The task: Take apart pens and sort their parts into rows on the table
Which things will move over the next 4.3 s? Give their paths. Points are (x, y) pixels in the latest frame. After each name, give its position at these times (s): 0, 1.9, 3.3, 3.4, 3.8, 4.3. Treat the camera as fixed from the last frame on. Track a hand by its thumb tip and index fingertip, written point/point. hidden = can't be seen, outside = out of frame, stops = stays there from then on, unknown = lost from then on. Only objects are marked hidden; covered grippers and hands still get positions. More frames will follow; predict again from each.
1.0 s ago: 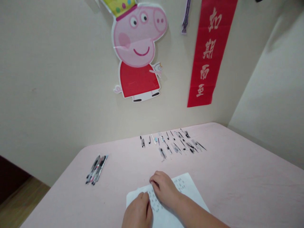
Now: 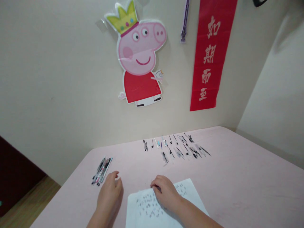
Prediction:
white pen barrel: hidden (146, 172) (140, 188) (140, 188) (140, 184) (136, 186)
light blue pen cap: hidden (154, 169) (155, 182) (155, 182) (155, 177) (160, 174)
left hand: (118, 179)/(119, 174) (134, 177)/(137, 179) (148, 184)/(152, 182) (148, 184)/(152, 181) (149, 182)/(151, 178) (147, 183)/(149, 185)
right hand: (156, 188)/(150, 189) (159, 172)/(158, 165) (156, 182)/(154, 181) (156, 182)/(154, 181) (158, 178)/(156, 178) (162, 178)/(157, 172)

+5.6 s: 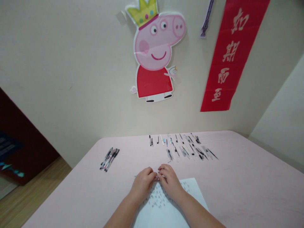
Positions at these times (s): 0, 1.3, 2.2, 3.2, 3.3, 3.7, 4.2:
white pen barrel: (146, 176) (145, 174) (135, 165) (159, 186) (159, 186) (161, 178) (156, 172)
black ink refill: hidden (158, 173) (152, 170) (156, 167) (156, 167) (161, 169) (160, 168)
left hand: (154, 177)/(157, 179) (151, 176)/(153, 178) (140, 169)/(144, 167) (154, 176)/(156, 175) (156, 177)/(156, 175) (159, 173)/(157, 170) (156, 193)/(156, 185)
right hand: (160, 175)/(157, 178) (163, 174)/(160, 173) (161, 176)/(157, 176) (162, 174)/(158, 173) (163, 172)/(158, 172) (168, 170)/(165, 172) (162, 175)/(161, 167)

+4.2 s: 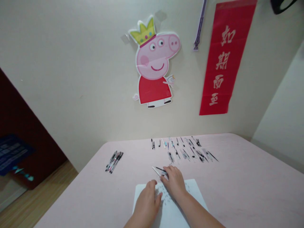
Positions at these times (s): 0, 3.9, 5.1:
white pen barrel: (158, 174) (159, 154) (160, 155)
black ink refill: (161, 169) (160, 158) (161, 162)
right hand: (163, 176)/(162, 169) (163, 163)/(163, 164) (161, 180)/(160, 182)

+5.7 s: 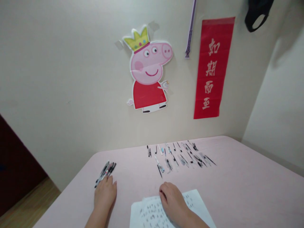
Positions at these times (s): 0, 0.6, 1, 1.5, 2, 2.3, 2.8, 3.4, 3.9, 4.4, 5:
clear pen barrel with black grip: (110, 172) (123, 172) (150, 178) (150, 189) (145, 194) (144, 194) (143, 196) (144, 197) (143, 198) (142, 196) (139, 199)
clear pen cap with black clip: (114, 167) (127, 167) (156, 174) (158, 187) (160, 191) (160, 192) (160, 191) stops
left hand: (113, 181)/(112, 178) (114, 179)/(117, 175) (140, 189)/(148, 183) (150, 192)/(153, 187) (153, 193)/(157, 194) (155, 193)/(157, 194) (154, 195)/(156, 198) (155, 194)/(157, 198) (154, 194)/(157, 197) (155, 194)/(156, 190) (153, 201)/(150, 202)
right hand: (163, 192)/(161, 196) (164, 191)/(159, 193) (165, 182)/(164, 172) (161, 184)/(159, 185) (161, 191)/(156, 192) (161, 192)/(158, 193) (161, 193)/(158, 195) (161, 193)/(158, 196) (161, 193)/(158, 197) (162, 191)/(159, 193) (165, 189)/(164, 192)

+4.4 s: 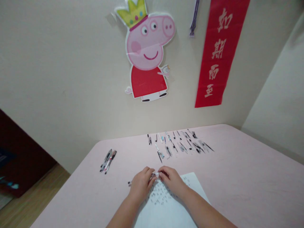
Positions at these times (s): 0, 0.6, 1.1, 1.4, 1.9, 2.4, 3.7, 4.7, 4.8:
clear pen barrel with black grip: (143, 178) (140, 181) (144, 185) (142, 183) (141, 176) (142, 176) (140, 172) (138, 168) (137, 168)
clear pen cap with black clip: (160, 174) (161, 173) (163, 171) (154, 169) hidden hidden hidden hidden hidden
left hand: (155, 177)/(155, 173) (153, 182)/(150, 183) (155, 189)/(155, 189) (155, 186)/(154, 186) (148, 176)/(153, 172) (149, 175)/(151, 177) (147, 172)/(151, 172) (147, 173)/(150, 172) (145, 172)/(149, 171)
right hand: (161, 174)/(158, 175) (164, 172)/(163, 175) (167, 169)/(165, 172) (158, 166)/(156, 169) (155, 167)/(154, 170) (155, 172)/(154, 175) stops

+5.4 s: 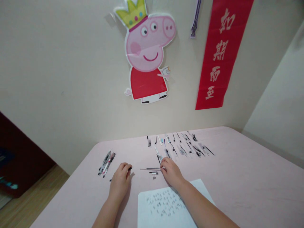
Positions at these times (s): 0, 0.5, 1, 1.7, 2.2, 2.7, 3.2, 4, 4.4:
clear pen barrel with black grip: (122, 174) (131, 178) (139, 178) (149, 179) (148, 172) (149, 159) stops
clear pen cap with black clip: (154, 173) (154, 173) (155, 175) (152, 177) hidden hidden hidden (151, 158) (151, 158)
thin dark ink refill: (152, 168) (152, 170) (154, 172) (152, 175) hidden hidden hidden (151, 160) (151, 160)
right hand: (163, 169)/(160, 170) (157, 176)/(155, 170) (155, 177)/(153, 173) (150, 180)/(149, 170) (150, 173)/(148, 168) (151, 159)/(150, 158) (148, 157)/(150, 157) (149, 172)/(147, 169) (153, 188)/(148, 189)

